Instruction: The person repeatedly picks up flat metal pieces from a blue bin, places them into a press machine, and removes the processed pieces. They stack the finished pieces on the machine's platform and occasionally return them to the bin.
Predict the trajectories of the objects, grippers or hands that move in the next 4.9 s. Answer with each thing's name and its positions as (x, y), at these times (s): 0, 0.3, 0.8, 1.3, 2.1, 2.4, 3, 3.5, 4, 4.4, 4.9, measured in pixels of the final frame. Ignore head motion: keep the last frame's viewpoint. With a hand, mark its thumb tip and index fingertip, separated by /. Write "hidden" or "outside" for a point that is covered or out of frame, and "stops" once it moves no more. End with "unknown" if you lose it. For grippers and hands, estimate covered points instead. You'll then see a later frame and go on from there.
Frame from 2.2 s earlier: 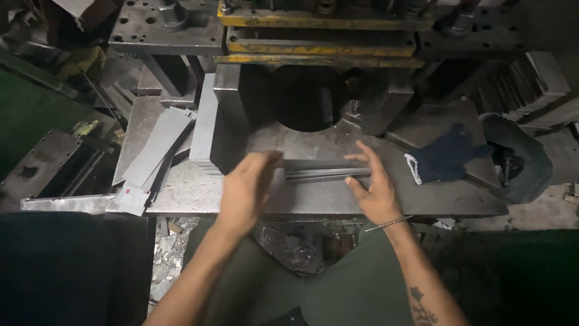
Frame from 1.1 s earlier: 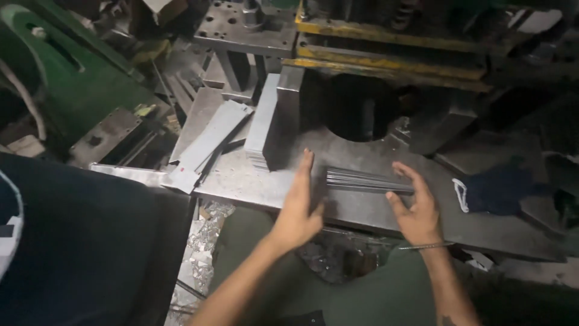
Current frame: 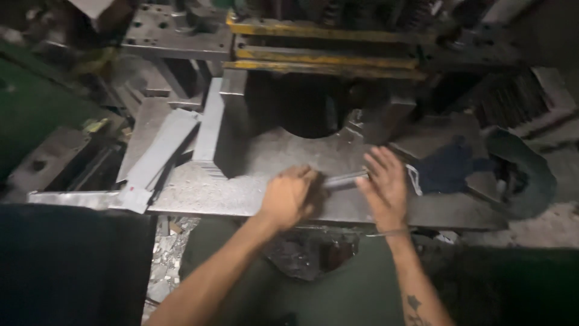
bundle of grey metal strips: (333, 182) (229, 150) (177, 111) (190, 110) (201, 100) (203, 98) (204, 98) (201, 97) (205, 97) (206, 96) (196, 98)
left hand: (312, 209)/(313, 177) (229, 172)/(227, 172) (167, 109)/(177, 118) (179, 107)/(192, 125) (211, 113)/(196, 101) (220, 112)/(195, 100) (214, 116)/(198, 101) (211, 109)/(194, 104) (213, 117)/(195, 101) (222, 118)/(198, 100) (224, 112)/(199, 102)
right hand: (356, 181)/(385, 149) (366, 167)/(383, 144) (364, 163)/(374, 142) (365, 165)/(375, 144) (359, 167)/(370, 145) (361, 168)/(371, 145) (358, 169)/(370, 147) (354, 170)/(368, 147) stops

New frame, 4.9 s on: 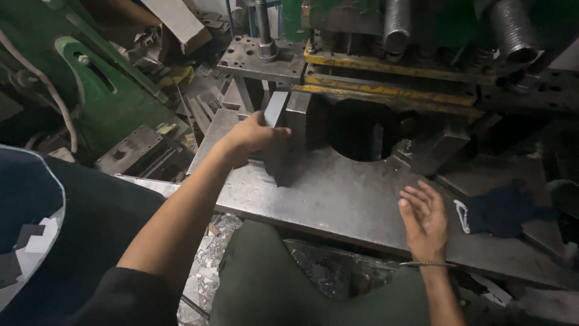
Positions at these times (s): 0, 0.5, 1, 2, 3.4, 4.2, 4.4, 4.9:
bundle of grey metal strips: (271, 118) (278, 118) (277, 118) (274, 117) (275, 115) (273, 116) (272, 114) (274, 172)
left hand: (293, 132)/(271, 122) (283, 140)/(270, 123) (296, 134)/(275, 123) (289, 128)/(269, 115) (289, 116)/(280, 106) (278, 133)/(267, 126) (277, 133)/(265, 128) (287, 189)/(311, 176)
right hand: (401, 203)/(423, 183) (398, 204)/(418, 184) (398, 203)/(417, 184) (398, 204)/(416, 184) (291, 164)/(293, 165) (289, 194)/(304, 179) (290, 193)/(305, 179) (312, 213)/(316, 195)

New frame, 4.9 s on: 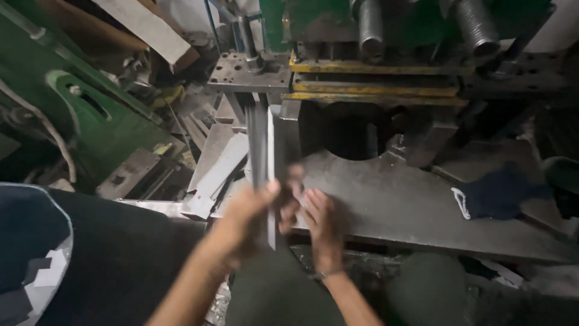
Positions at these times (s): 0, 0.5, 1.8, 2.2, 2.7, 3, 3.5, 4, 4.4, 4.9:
bundle of grey metal strips: (264, 172) (321, 250) (330, 173) (321, 173) (322, 175) (321, 175) stops
flat grey metal strip: hidden hidden (357, 73) (365, 72) (371, 73) (374, 74) (372, 73) (370, 72) (371, 74) (370, 81)
left hand: (277, 187)/(301, 173) (323, 257)/(335, 253) (343, 182)/(332, 183) (327, 182)/(323, 176) (321, 185)/(321, 181) stops
right hand: (308, 210)/(311, 192) (371, 261)/(356, 262) (367, 85)/(371, 85) (378, 81)/(381, 90) (381, 82)/(386, 91) (380, 82)/(386, 91) (382, 85)/(383, 91) (381, 85)/(380, 91) (381, 87)/(384, 93) (396, 96)/(384, 90)

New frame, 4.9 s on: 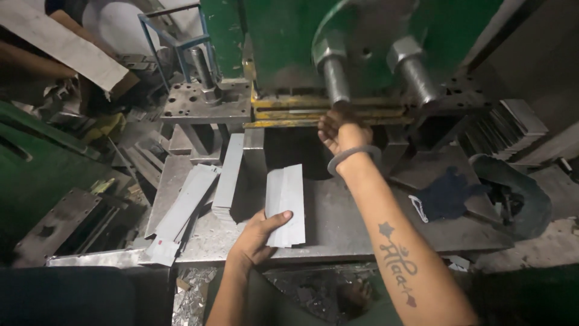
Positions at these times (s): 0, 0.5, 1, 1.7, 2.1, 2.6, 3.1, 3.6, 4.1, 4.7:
bundle of grey metal strips: (285, 206) (284, 207) (286, 208) (216, 192) (264, 202) (292, 203) (288, 207) (292, 201) (288, 197) (286, 197)
dark blue work glove: (442, 195) (442, 195) (443, 194) (271, 206) (307, 222) (255, 205) (255, 205) (255, 205) hidden hidden
flat grey metal strip: (324, 111) (349, 212) (354, 220) stops
flat grey metal strip: hidden hidden hidden hidden hidden hidden hidden hidden (343, 149) (319, 113)
left hand: (289, 216)/(287, 208) (287, 217)/(287, 210) (290, 219)/(288, 209) (226, 216)/(225, 194) (276, 223)/(270, 202) (292, 215)/(287, 207) (291, 217)/(288, 211) (300, 214)/(294, 204) (297, 204)/(297, 200) (295, 204)/(295, 199)
right hand: (347, 119)/(335, 114) (345, 215)/(349, 214) (405, 205)/(438, 184) (268, 224)/(262, 212) (318, 225)/(319, 203) (345, 233)/(349, 212) (345, 228)/(354, 210) (309, 201)/(310, 202) (346, 158)/(355, 159) (324, 119)/(325, 122)

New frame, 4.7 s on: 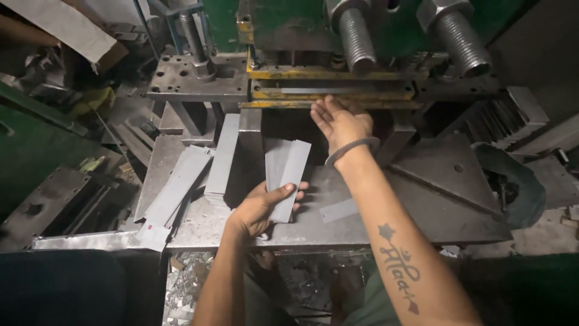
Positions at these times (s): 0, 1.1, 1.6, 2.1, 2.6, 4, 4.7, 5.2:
flat grey metal strip: (324, 91) (330, 91) (329, 93) (349, 122) (361, 197) (348, 202) stops
flat grey metal strip: hidden hidden hidden hidden hidden (319, 89) (332, 88) (325, 93)
left hand: (294, 187)/(294, 182) (290, 186)/(292, 181) (295, 184)/(294, 180) (287, 185)/(297, 185) (288, 187)/(286, 183) (290, 179)/(291, 180) (287, 177)/(290, 179) (287, 176)/(291, 180)
right hand: (329, 98)/(330, 101) (338, 93)/(344, 101) (341, 106)/(354, 102) (350, 131)/(350, 130) (343, 192)/(344, 199) (330, 93)/(331, 97) (333, 92)/(336, 101) (347, 98)/(326, 95)

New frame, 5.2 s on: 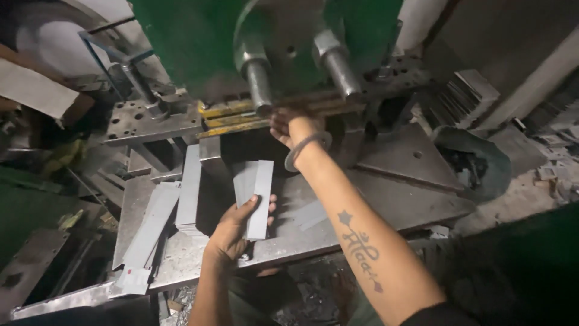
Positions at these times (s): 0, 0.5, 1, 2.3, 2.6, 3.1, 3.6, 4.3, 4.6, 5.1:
bundle of grey metal strips: (253, 199) (252, 199) (253, 201) (333, 286) (289, 267) (262, 204) (250, 222) stops
flat grey metal strip: (276, 112) (332, 210) (315, 213) stops
flat grey metal strip: hidden hidden hidden hidden hidden hidden (298, 141) (280, 115) stops
left hand: (258, 194)/(264, 197) (258, 198)/(263, 200) (271, 201)/(269, 209) outside/(354, 320) (284, 246)/(309, 261) (266, 209)/(262, 208) (263, 221)/(257, 224) (258, 217)/(255, 222) (260, 219)/(256, 225) (263, 221)/(257, 226)
right hand: (302, 111)/(282, 112) (325, 213)/(328, 216) (336, 209)/(329, 221) (290, 32)/(265, 39) (349, 111)/(325, 114) (284, 196)/(283, 200) (306, 140)/(318, 144) (293, 127)/(309, 119) (297, 125)/(308, 115) (299, 121)/(308, 120)

